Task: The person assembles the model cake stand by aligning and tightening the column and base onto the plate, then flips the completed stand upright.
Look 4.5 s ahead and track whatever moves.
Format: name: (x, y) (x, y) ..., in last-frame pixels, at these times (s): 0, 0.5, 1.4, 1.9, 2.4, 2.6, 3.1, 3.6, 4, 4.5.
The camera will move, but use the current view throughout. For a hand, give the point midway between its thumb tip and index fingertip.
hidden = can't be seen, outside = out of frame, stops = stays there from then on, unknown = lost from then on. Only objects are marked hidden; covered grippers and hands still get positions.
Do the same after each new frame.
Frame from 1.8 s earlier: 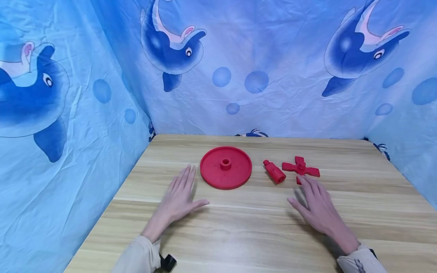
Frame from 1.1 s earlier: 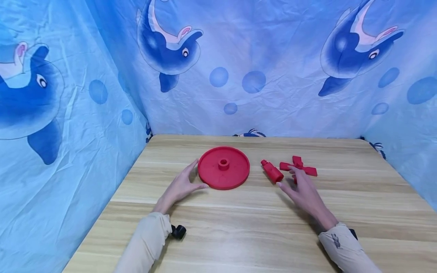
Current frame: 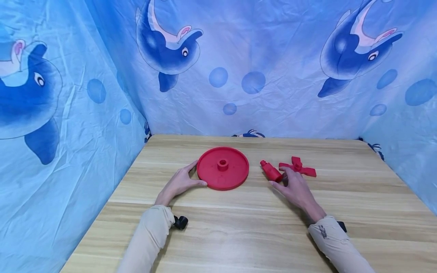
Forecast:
red threaded column: (272, 172) (271, 172) (274, 168) (270, 161) (263, 159) (260, 158) (250, 157) (240, 157) (235, 158) (231, 158)
right hand: (274, 177) (274, 177) (278, 170) (274, 161) (266, 158) (262, 157) (252, 156) (242, 156) (236, 156) (231, 155)

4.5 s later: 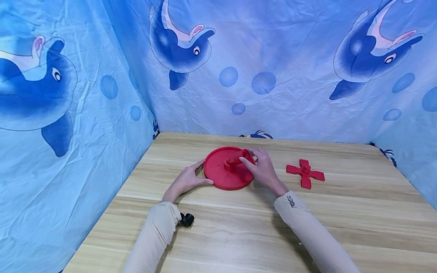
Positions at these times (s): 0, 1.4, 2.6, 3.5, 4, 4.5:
right hand: (239, 155) (226, 150) stops

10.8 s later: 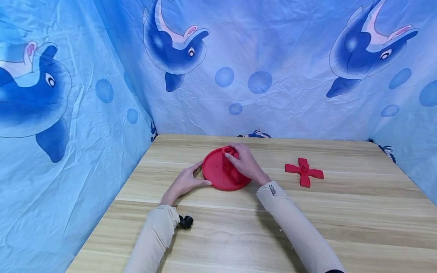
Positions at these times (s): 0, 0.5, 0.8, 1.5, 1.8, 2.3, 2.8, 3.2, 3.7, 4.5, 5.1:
right hand: (223, 151) (223, 152) (224, 152) (249, 151) (258, 151) (275, 151) (298, 154) (310, 159) (317, 165) (316, 175) (313, 172)

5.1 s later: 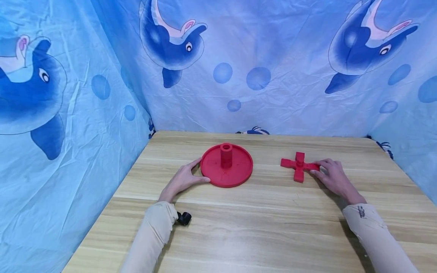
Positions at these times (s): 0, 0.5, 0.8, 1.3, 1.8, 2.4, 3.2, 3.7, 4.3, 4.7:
red cross-shaped base: (300, 165) (295, 164) (293, 162) (289, 157) (282, 154) (274, 151) (265, 150) (260, 149) (253, 148) (246, 148)
right hand: (311, 169) (306, 166) (304, 165) (301, 161) (294, 158) (285, 155) (276, 152) (272, 151) (266, 150) (260, 149)

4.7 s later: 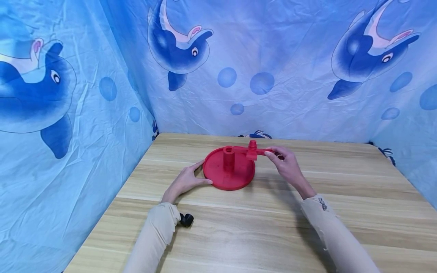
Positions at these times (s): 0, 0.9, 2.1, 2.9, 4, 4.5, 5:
red cross-shaped base: (253, 150) (244, 150) (228, 148) stops
right hand: (263, 153) (253, 152) (239, 152) (236, 151) (232, 158) (239, 153) (237, 156)

